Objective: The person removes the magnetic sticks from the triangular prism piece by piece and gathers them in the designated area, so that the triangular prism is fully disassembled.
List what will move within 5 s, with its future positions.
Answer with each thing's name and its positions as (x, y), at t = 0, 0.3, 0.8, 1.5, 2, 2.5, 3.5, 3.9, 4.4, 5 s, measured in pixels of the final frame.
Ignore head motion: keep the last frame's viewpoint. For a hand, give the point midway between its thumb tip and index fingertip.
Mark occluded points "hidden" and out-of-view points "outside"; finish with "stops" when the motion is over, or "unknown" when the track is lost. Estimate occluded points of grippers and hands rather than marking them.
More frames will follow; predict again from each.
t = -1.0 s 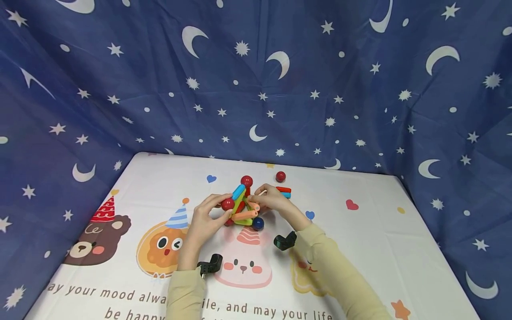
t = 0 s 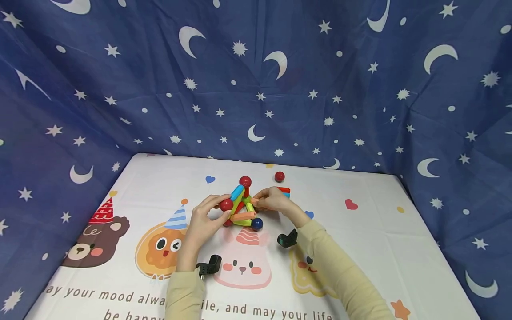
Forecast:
long peach magnetic stick: (255, 202) (255, 201) (255, 201) (290, 202) (307, 197) stops
right hand: (251, 202) (250, 202) (252, 201) (285, 200) (302, 196) (302, 194) (284, 186) (255, 200) (234, 216) (232, 217)

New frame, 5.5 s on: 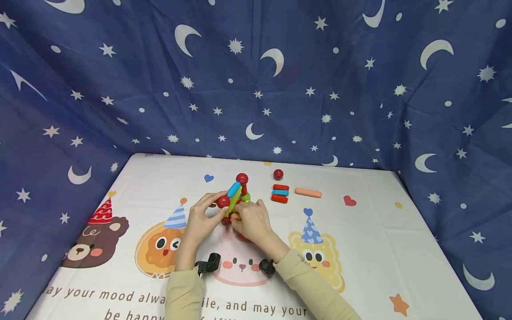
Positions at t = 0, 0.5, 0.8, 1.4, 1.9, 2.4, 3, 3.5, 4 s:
long peach magnetic stick: (238, 216) (247, 210) (268, 208) (302, 199) (304, 199) (303, 197) (304, 197) (308, 199) (308, 199)
right hand: (234, 216) (242, 211) (263, 208) (298, 198) (301, 198) (301, 197) (298, 192) (253, 199) (228, 206)

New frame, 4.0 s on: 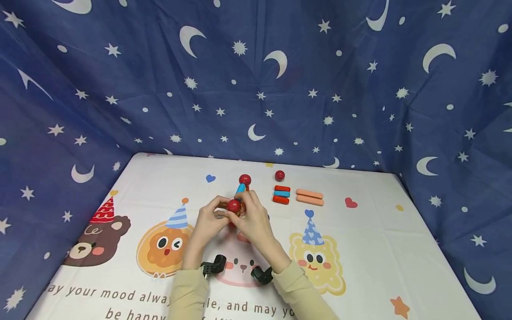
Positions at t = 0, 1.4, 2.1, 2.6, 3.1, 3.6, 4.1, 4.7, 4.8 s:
magnetic stick and ball frame: (239, 196) (242, 206) (234, 218) (233, 220) (227, 217) stops
dark blue magnetic ball: hidden (273, 205) (270, 209) (270, 218) (270, 220) (274, 222) (303, 192) (293, 178) (291, 178)
short yellow magnetic stick: hidden hidden (260, 218) (256, 226) (257, 225) (256, 225) (257, 228) stops
short red magnetic stick: (247, 188) (241, 197) (229, 204) stops
left hand: (232, 209) (230, 199) (216, 220) (228, 208) (260, 225) (260, 224) (259, 227) (257, 232) (257, 232)
right hand: (230, 206) (242, 218) (268, 207) (265, 218) (264, 221) (267, 223) (299, 191) (290, 176) (289, 176)

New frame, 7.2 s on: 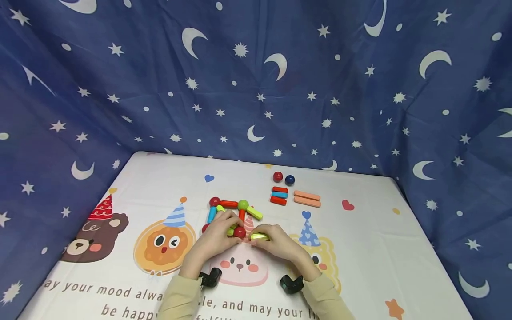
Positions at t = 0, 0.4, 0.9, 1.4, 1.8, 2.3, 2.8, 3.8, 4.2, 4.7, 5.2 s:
short yellow magnetic stick: (259, 236) (282, 221) (277, 204) stops
short yellow magnetic stick: (254, 212) (254, 212) (254, 212) (254, 212) (254, 212) (253, 210) (254, 210) (277, 209) (277, 210) (277, 209) hidden
left hand: (242, 234) (243, 234) (241, 234) (242, 233) (241, 221) (242, 204) (244, 203) (244, 204) (238, 207) (224, 211) (224, 202)
right hand: (249, 238) (275, 221) (273, 205) (276, 204) (275, 202) (251, 209) (247, 210) (274, 211) (276, 211) (280, 210) (262, 203)

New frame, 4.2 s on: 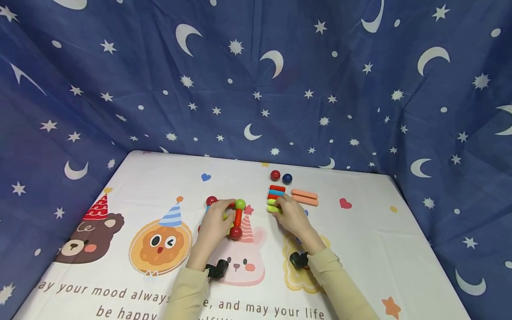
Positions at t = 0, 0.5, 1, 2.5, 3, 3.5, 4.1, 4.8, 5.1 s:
lime green magnetic ball: (240, 204) (240, 204) (240, 204) (243, 200) (248, 196) (280, 189) (301, 179) stops
left hand: (235, 206) (220, 210) (220, 201) (231, 203) stops
right hand: (273, 210) (277, 209) (259, 202) (238, 199) (244, 194) (276, 188) (298, 176) (297, 178) (301, 177)

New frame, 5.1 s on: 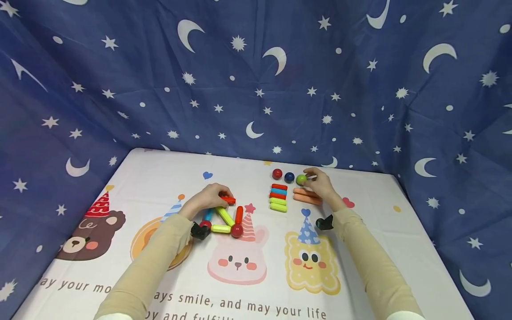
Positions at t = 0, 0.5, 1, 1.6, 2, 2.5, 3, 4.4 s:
short red magnetic stick: (228, 199) (227, 199) (227, 201) (225, 198) (227, 196) (242, 191) (263, 197) (278, 212)
left hand: (230, 203) (229, 200) (221, 195) (216, 197) (216, 197) (216, 197) (215, 196) (232, 230)
right hand: (303, 176) (297, 171) (245, 191) (220, 200) (221, 197) (237, 190) (260, 196) (282, 213)

